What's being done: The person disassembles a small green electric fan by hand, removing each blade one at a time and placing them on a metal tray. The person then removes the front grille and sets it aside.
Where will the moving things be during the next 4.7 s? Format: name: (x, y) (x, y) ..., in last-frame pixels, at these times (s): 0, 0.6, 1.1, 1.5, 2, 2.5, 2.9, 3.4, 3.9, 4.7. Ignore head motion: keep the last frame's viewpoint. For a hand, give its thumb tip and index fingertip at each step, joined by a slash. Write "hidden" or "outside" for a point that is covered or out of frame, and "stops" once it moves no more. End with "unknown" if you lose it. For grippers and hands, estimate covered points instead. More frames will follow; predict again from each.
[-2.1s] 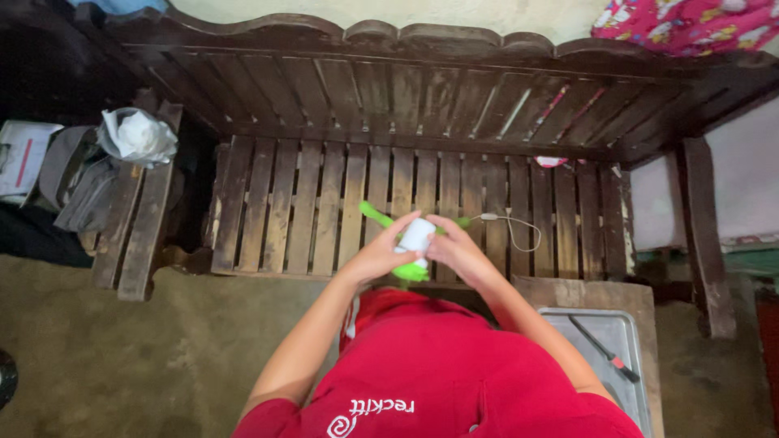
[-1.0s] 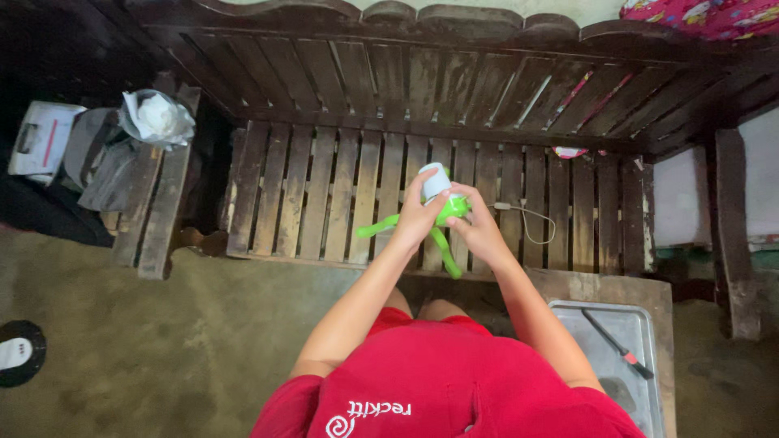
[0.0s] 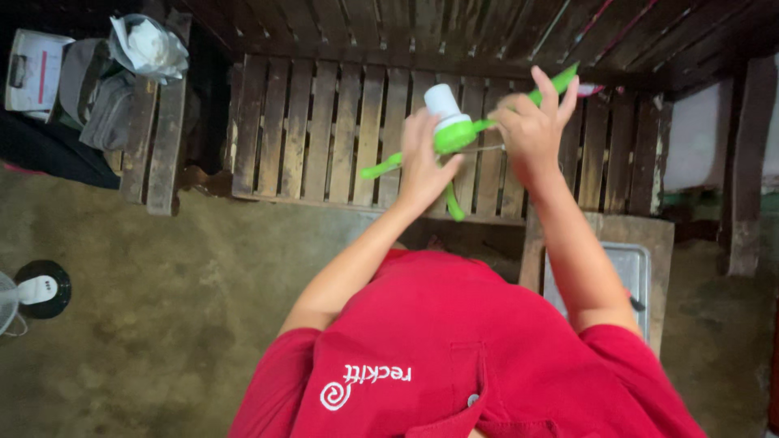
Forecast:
small green and white electric fan: (450, 129) (451, 130) (440, 131) (455, 148) (455, 149) (441, 162) (447, 150) (445, 154) (468, 165) (465, 187)
left hand: (458, 160)/(440, 121) (462, 150)/(464, 121) (464, 155)/(458, 117) (468, 177)/(473, 141) (470, 174)/(472, 138) (449, 179)/(455, 146) (455, 180)/(461, 151) (459, 166)/(449, 134) (481, 182)/(466, 134) (476, 199)/(472, 160)
right hand: (497, 123)/(497, 121) (485, 140)/(481, 127) (475, 140)/(482, 136) (488, 175)/(495, 175) (489, 160)/(490, 161) (473, 165)/(471, 156) (472, 167)/(476, 159) (498, 166)/(552, 135) (494, 142)/(477, 127) (471, 158)/(469, 148)

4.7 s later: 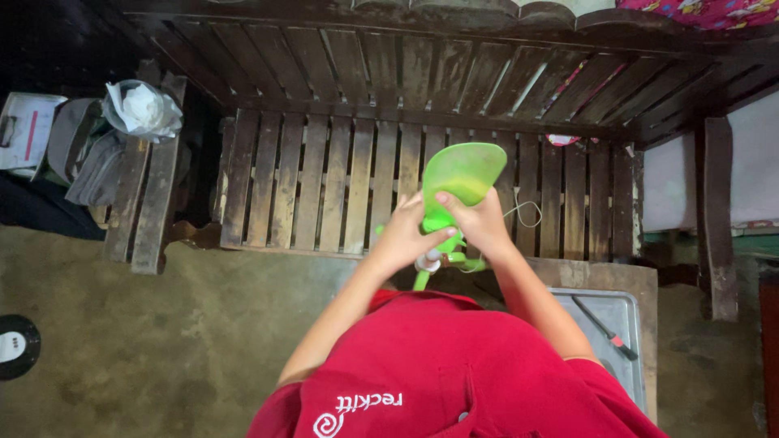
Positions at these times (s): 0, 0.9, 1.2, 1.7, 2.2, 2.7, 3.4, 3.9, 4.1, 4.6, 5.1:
small green and white electric fan: (438, 221) (435, 201) (432, 191) (423, 208) (420, 210) (421, 207) (423, 208) (428, 195) (436, 201) (443, 193) (439, 205)
left hand: (449, 232)/(444, 196) (447, 179)/(464, 167) (454, 198)/(450, 161) (448, 218)/(442, 172) (448, 227)/(444, 188) (452, 226)/(446, 194) (457, 222)/(455, 188) (457, 209)/(448, 173) (456, 230)/(442, 182) (450, 219)/(461, 177) (456, 209)/(429, 176)
right hand: (441, 195)/(439, 185) (409, 226)/(462, 187) (423, 220)/(463, 169) (416, 239)/(436, 198) (421, 223)/(437, 200) (426, 219)/(440, 201) (423, 223)/(441, 199) (424, 214)/(447, 184) (425, 233)/(452, 180) (458, 179)/(453, 166) (453, 199)/(457, 187)

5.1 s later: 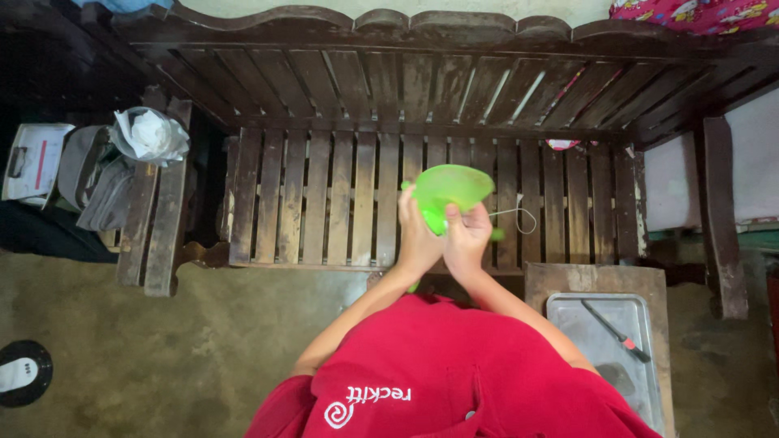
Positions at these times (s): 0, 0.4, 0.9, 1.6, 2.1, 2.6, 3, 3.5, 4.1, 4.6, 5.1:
small green and white electric fan: (436, 214) (448, 222) (438, 224) (430, 243) (432, 245) (445, 202) (434, 214) (431, 201) (434, 211) stops
left hand: (453, 217)/(424, 187) (455, 245)/(438, 193) (453, 245)/(438, 192) (454, 239)/(457, 208) (448, 262)/(455, 214) (460, 233)/(424, 169) (449, 226)/(433, 188) (444, 213)/(429, 179) (449, 221)/(431, 185) (451, 218)/(432, 185) (456, 223)/(448, 192)
right hand: (449, 207)/(452, 196) (488, 195)/(465, 173) (516, 177)/(487, 156) (506, 189)/(462, 173) (449, 219)/(443, 217) (473, 176)/(469, 173) (446, 197)/(446, 190) (436, 195)/(442, 183) (436, 197)/(444, 185) (439, 197)/(448, 186) (443, 222)/(437, 210)

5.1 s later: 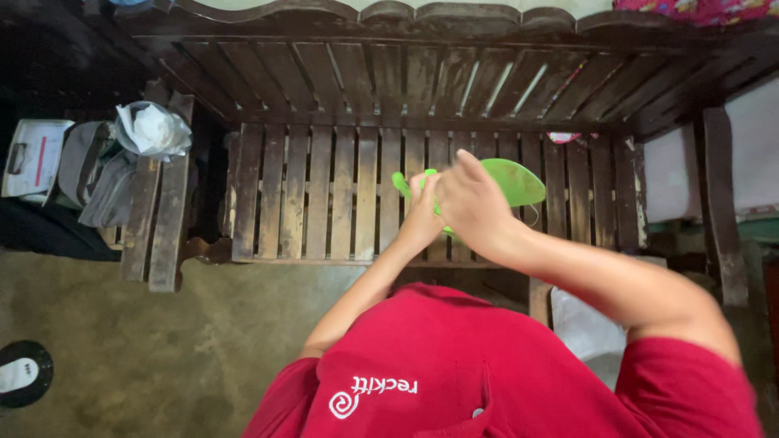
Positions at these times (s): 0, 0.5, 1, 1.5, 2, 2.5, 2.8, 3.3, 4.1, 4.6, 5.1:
small green and white electric fan: (438, 198) (452, 194) (444, 199) (442, 170) (437, 170) (440, 173) (442, 171) (445, 168) (442, 173) (432, 179) (434, 182)
left hand: (460, 208)/(453, 177) (459, 214)/(463, 182) (453, 190)/(419, 170) (451, 161)/(428, 141) (440, 159)/(432, 148) (446, 161)/(444, 156) (451, 149)/(444, 156) (442, 143)/(446, 152) (438, 146)/(444, 157) (438, 202)/(433, 159) (447, 192)/(431, 161)
right hand: (450, 205)/(444, 194) (454, 217)/(460, 229) (430, 226)/(433, 240) (430, 192)/(425, 202) (420, 202)/(422, 210) (425, 199)/(426, 211) (429, 195)/(436, 208) (434, 197)/(438, 210) (433, 193)/(438, 211) (448, 191)/(437, 207) (434, 179)/(437, 164)

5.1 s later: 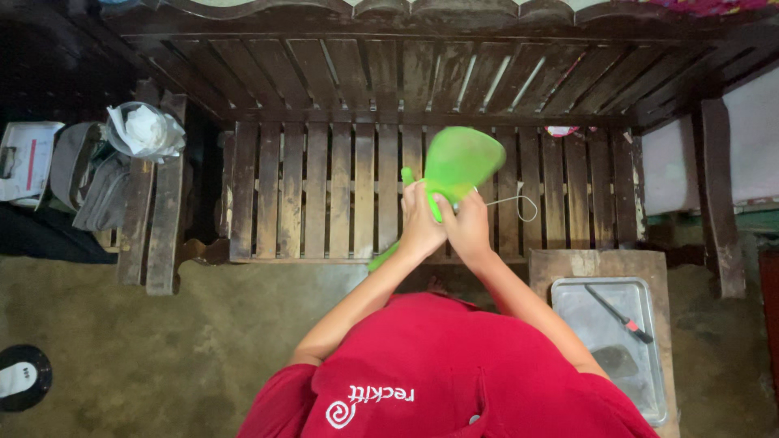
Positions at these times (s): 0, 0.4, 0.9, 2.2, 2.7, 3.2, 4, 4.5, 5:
small green and white electric fan: (438, 201) (438, 202) (440, 208) (438, 206) (455, 191) (467, 167) (448, 245) (447, 248) (456, 230)
left hand: (451, 209)/(434, 179) (453, 214)/(445, 184) (456, 215)/(442, 191) (457, 215)/(438, 182) (439, 185)/(438, 171) (432, 172)/(440, 150) (432, 269)/(429, 279) (444, 278)/(431, 274) (454, 259)/(442, 258)
right hand: (438, 198)/(440, 183) (443, 204)/(443, 191) (442, 205)/(444, 195) (444, 195)/(445, 177) (443, 200)/(472, 173) (459, 180)/(476, 139) (458, 267)/(453, 240) (450, 281)/(444, 250) (452, 254)/(459, 238)

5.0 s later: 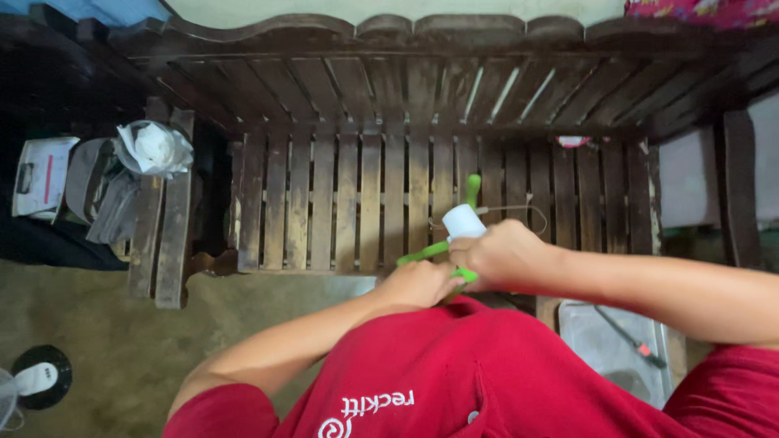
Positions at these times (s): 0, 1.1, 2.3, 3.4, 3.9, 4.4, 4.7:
small green and white electric fan: (464, 251) (468, 219) (427, 186) (406, 210) (428, 212) (421, 208) (422, 215)
left hand: (460, 279)/(448, 277) (450, 243)/(437, 237) (446, 192)/(438, 147) (416, 218)/(403, 188) (435, 204)/(436, 190) (443, 230)/(429, 198) (410, 237)/(390, 199)
right hand: (459, 276)/(466, 260) (472, 255)/(462, 209) (440, 206)/(439, 204) (439, 215)/(436, 209) (416, 236)/(434, 191) (413, 245)/(422, 175) (412, 245)/(421, 176)

